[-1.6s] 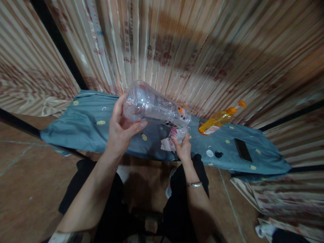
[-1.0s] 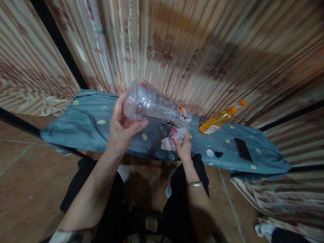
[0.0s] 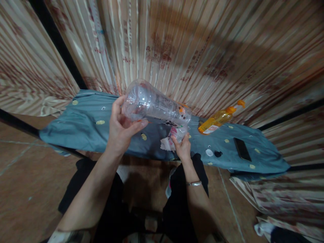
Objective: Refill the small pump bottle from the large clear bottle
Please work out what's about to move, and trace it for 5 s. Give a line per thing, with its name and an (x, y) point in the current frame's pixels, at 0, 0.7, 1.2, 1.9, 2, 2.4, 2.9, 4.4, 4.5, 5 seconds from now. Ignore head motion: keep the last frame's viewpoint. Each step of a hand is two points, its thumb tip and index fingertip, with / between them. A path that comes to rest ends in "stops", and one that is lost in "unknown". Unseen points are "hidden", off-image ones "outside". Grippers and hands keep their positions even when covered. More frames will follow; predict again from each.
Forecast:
large clear plastic bottle: (153, 106) (156, 105) (155, 104) (156, 101) (156, 101) (156, 100) (156, 98) (159, 96) stops
left hand: (148, 124)/(132, 98) (148, 123)/(134, 96) (146, 125)/(133, 96) (144, 120)/(134, 93) (144, 118)/(134, 93) (144, 115)/(135, 91) (144, 113)/(134, 88) (146, 117)/(137, 85) stops

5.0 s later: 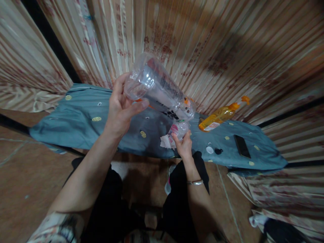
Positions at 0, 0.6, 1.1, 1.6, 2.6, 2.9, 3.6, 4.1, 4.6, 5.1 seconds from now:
large clear plastic bottle: (159, 89) (161, 87) (163, 84) (164, 83) (167, 82) (167, 82) (168, 81) (169, 79) stops
left hand: (146, 114)/(135, 76) (147, 110)/(137, 74) (150, 107)/(139, 70) (151, 107)/(140, 70) (152, 107)/(140, 70) (153, 106)/(141, 70) (155, 106)/(143, 66) (156, 106)/(142, 64) (157, 103)/(143, 62) (158, 103)/(144, 61)

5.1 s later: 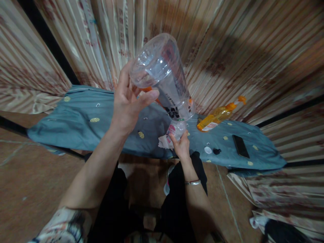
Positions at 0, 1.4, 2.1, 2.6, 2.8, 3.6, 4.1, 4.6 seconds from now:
large clear plastic bottle: (165, 78) (170, 76) (171, 75) (173, 73) (174, 74) (157, 105) (149, 126) (143, 123)
left hand: (154, 102)/(140, 62) (159, 101)/(147, 59) (162, 103)/(150, 57) (170, 98)/(153, 55) (171, 98)/(153, 58) (145, 112)/(128, 82) (136, 138)/(123, 122) (127, 134)/(129, 129)

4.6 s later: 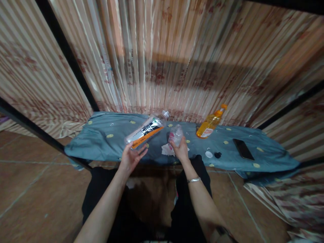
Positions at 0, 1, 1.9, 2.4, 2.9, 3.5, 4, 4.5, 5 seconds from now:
large clear plastic bottle: (146, 132) (149, 127) (154, 131) (148, 129) stops
black bottle cap: (218, 155) (218, 155) (218, 155) (218, 155) (218, 155) (218, 155) (218, 154) (187, 124) (182, 126)
left hand: (135, 142)/(136, 139) (134, 132)/(139, 133) (137, 137)/(147, 139) (146, 144)/(141, 134) (145, 147)/(140, 139) (169, 152)/(162, 136) (180, 150)/(170, 130) (180, 148)/(173, 134) (180, 148)/(174, 135)
right hand: (171, 140)/(179, 134) (191, 148)/(202, 141) (144, 141)/(149, 136) (143, 138)/(152, 130) (150, 149)/(158, 138) (214, 154)/(219, 148) (217, 155)/(215, 153) (185, 128)/(182, 122) (178, 131)/(180, 128)

